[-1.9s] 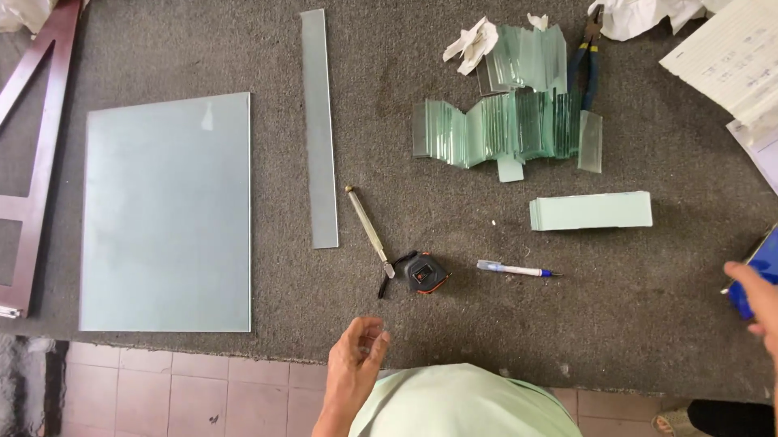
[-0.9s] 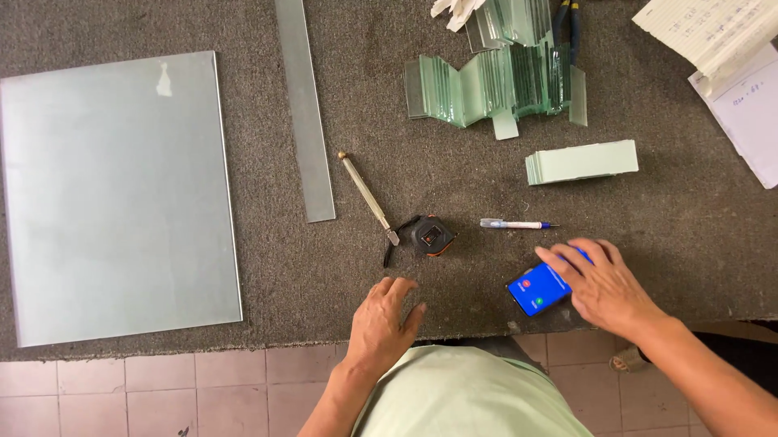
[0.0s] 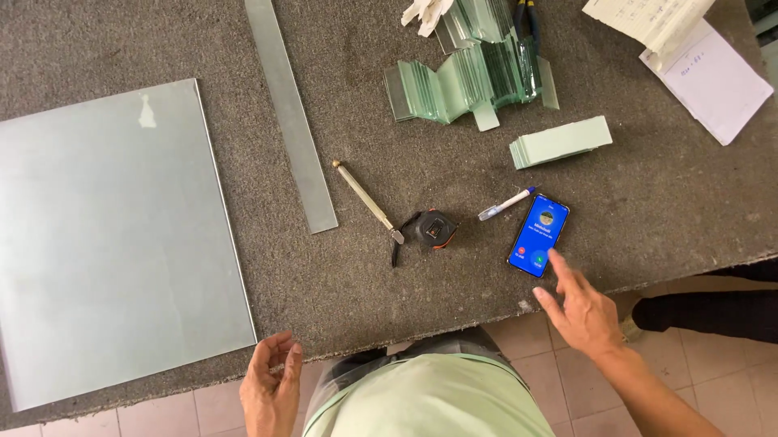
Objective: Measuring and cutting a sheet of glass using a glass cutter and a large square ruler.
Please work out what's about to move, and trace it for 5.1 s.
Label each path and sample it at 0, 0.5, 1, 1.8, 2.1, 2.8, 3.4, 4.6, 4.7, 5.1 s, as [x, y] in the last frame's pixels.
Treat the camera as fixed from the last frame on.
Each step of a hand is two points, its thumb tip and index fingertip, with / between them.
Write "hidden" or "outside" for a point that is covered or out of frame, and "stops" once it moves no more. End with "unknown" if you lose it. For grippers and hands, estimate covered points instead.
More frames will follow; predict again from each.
white and blue marker pen: [506, 204] [506, 204] [506, 204] [506, 204] [506, 204] [510, 195] [453, 215] [405, 271] [411, 273] [401, 312]
black and orange tape measure: [435, 228] [435, 228] [435, 228] [435, 228] [435, 228] [435, 228] [427, 234] [334, 330] [347, 339] [378, 384]
left hand: [299, 351]/[288, 340] [289, 369]/[281, 358] [326, 398]/[315, 387] [331, 401]/[319, 391] [321, 379]/[309, 368] [241, 303]/[232, 289] [370, 303]/[364, 287] [332, 334]/[342, 305] [349, 343]/[353, 316] [394, 388]/[379, 364]
right hand: [541, 289]/[557, 248] [534, 314]/[561, 282] [526, 296]/[545, 261] [533, 284]/[570, 249] [479, 292]/[488, 256] [522, 204]/[523, 190] [425, 252]/[437, 214] [387, 304]/[376, 281] [393, 308]/[384, 284] [399, 354]/[385, 336]

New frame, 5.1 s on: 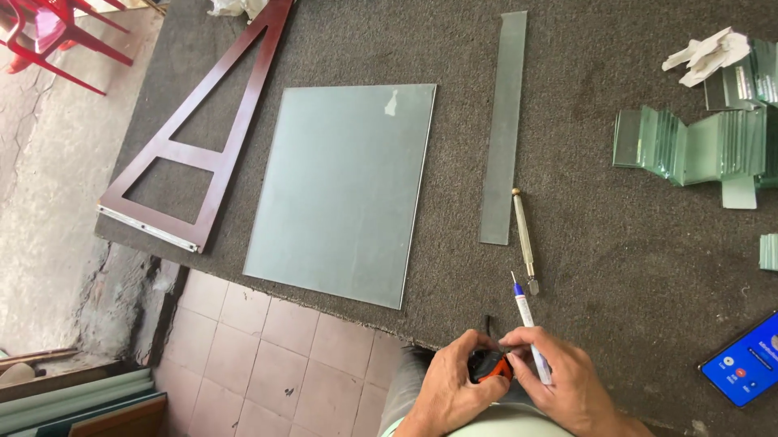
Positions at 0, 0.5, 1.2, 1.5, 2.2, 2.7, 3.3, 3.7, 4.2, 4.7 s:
white and blue marker pen: [530, 330] [452, 321] [418, 326] [408, 335] [381, 299] [380, 296] [386, 320] [411, 260] [416, 145] [418, 135]
black and orange tape measure: [490, 368] [378, 337] [305, 254] [312, 246] [319, 252] [321, 251] [314, 256] [330, 165] [357, 133] [361, 134]
left hand: [502, 380]/[493, 358] [397, 348]/[390, 337] [324, 263]/[317, 259] [328, 256]/[318, 250] [340, 265]/[324, 253] [342, 265]/[325, 253] [336, 266]/[319, 255] [351, 176]/[331, 177] [370, 146]/[356, 143] [374, 149]/[358, 142]
right hand: [512, 365]/[508, 341] [431, 360]/[438, 338] [440, 334]/[455, 309] [411, 327]/[423, 328] [389, 291]/[388, 284] [389, 290]/[388, 283] [400, 313]/[407, 304] [423, 265]/[427, 255] [423, 161]/[425, 155] [426, 154]/[427, 150]

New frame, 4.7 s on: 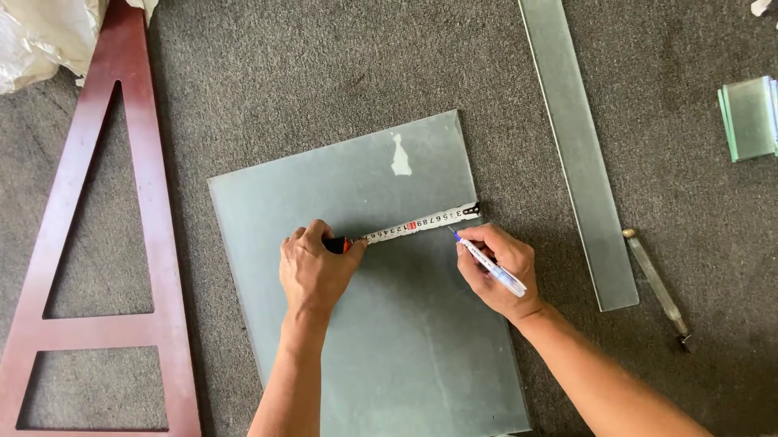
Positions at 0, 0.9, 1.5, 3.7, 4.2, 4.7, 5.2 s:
white and blue marker pen: [490, 263] [575, 374] [688, 357] outside stops
black and orange tape measure: [338, 245] [396, 326] [507, 417] [661, 327] stops
brass-tipped glass cutter: [656, 286] [656, 286] [656, 286] [544, 422] outside outside outside
large red triangular square ruler: [95, 325] [95, 325] [95, 325] [215, 284] [327, 347] [345, 349] [333, 349]
left hand: [362, 249]/[333, 250] [390, 283]/[401, 313] [520, 426]/[506, 404] [271, 372]/[271, 367] outside/[359, 408] outside/[363, 405] outside/[357, 405]
right hand: [462, 244]/[461, 238] [543, 355]/[555, 335] [680, 382]/[711, 355] [516, 403]/[514, 402] outside [484, 435]/[478, 435] [476, 429]/[471, 436]

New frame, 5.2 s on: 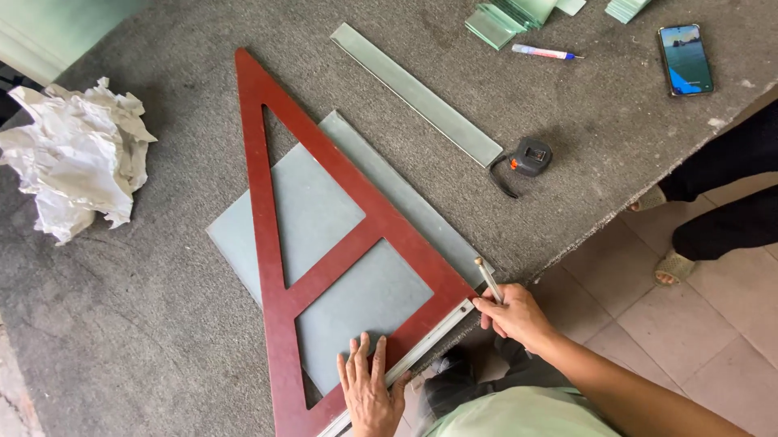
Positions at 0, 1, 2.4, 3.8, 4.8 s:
brass-tipped glass cutter: [495, 291] [533, 168] [330, 115] [573, 262] [512, 248]
large red triangular square ruler: [331, 263] [335, 257] [325, 272] [311, 267] [149, 379]
left hand: [410, 372]/[383, 340] [416, 247]/[368, 205] [384, 247]/[367, 205] [337, 361]/[334, 357] [405, 332]/[419, 326]
right hand: [478, 303]/[479, 314] [520, 162]/[500, 163] [315, 118]/[318, 117] [562, 279]/[557, 273] [502, 252]/[489, 245]

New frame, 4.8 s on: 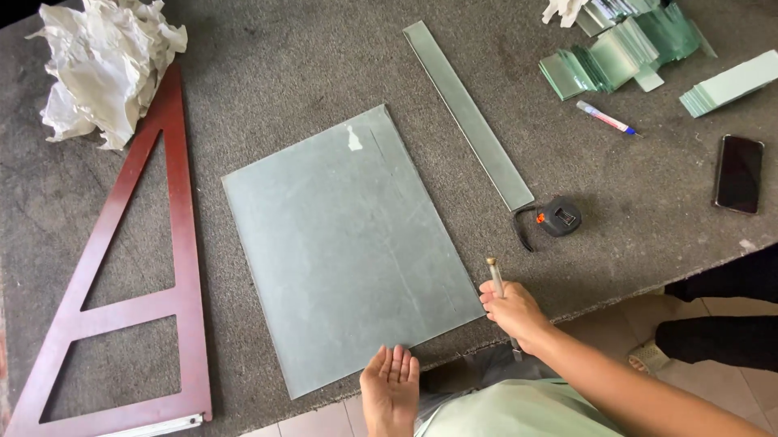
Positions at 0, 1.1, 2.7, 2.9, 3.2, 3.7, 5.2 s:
white and blue marker pen: [607, 118] [607, 118] [607, 118] [607, 118] [607, 118] [597, 128] [483, 382]
brass-tipped glass cutter: [502, 303] [508, 295] [554, 194] [560, 169] [591, 137] [621, 168] [621, 168]
left hand: [378, 353]/[393, 349] [424, 302]/[456, 316] unknown
right hand: [492, 306]/[482, 293] [475, 301]/[484, 319] [523, 188]/[532, 202] [526, 167]/[537, 183] [572, 143]/[587, 172] [609, 145]/[609, 141] [452, 386]/[466, 376]

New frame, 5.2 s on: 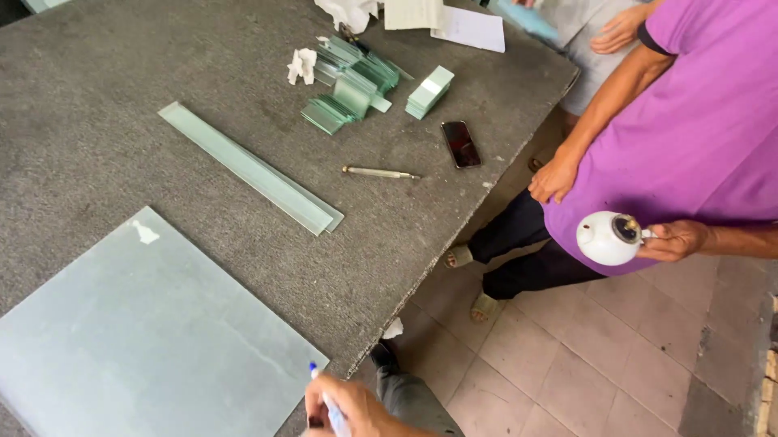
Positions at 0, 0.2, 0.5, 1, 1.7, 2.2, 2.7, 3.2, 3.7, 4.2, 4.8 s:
white and blue marker pen: [331, 407] [368, 330] [389, 334] [356, 360] [346, 366] [343, 365] [355, 348] [286, 295] [210, 265] [206, 272] [206, 274]
black and orange tape measure: hidden outside outside outside outside outside outside [39, 390] [56, 390] stops
right hand: [308, 433]/[316, 413] [349, 352]/[354, 342] [377, 334]/[364, 323] [334, 376]/[330, 368] [327, 377]/[321, 371] [325, 375]/[319, 371] [332, 357]/[329, 350] [267, 310]/[262, 300] [200, 274]/[193, 271] [198, 279]/[192, 277] [199, 282]/[193, 280]

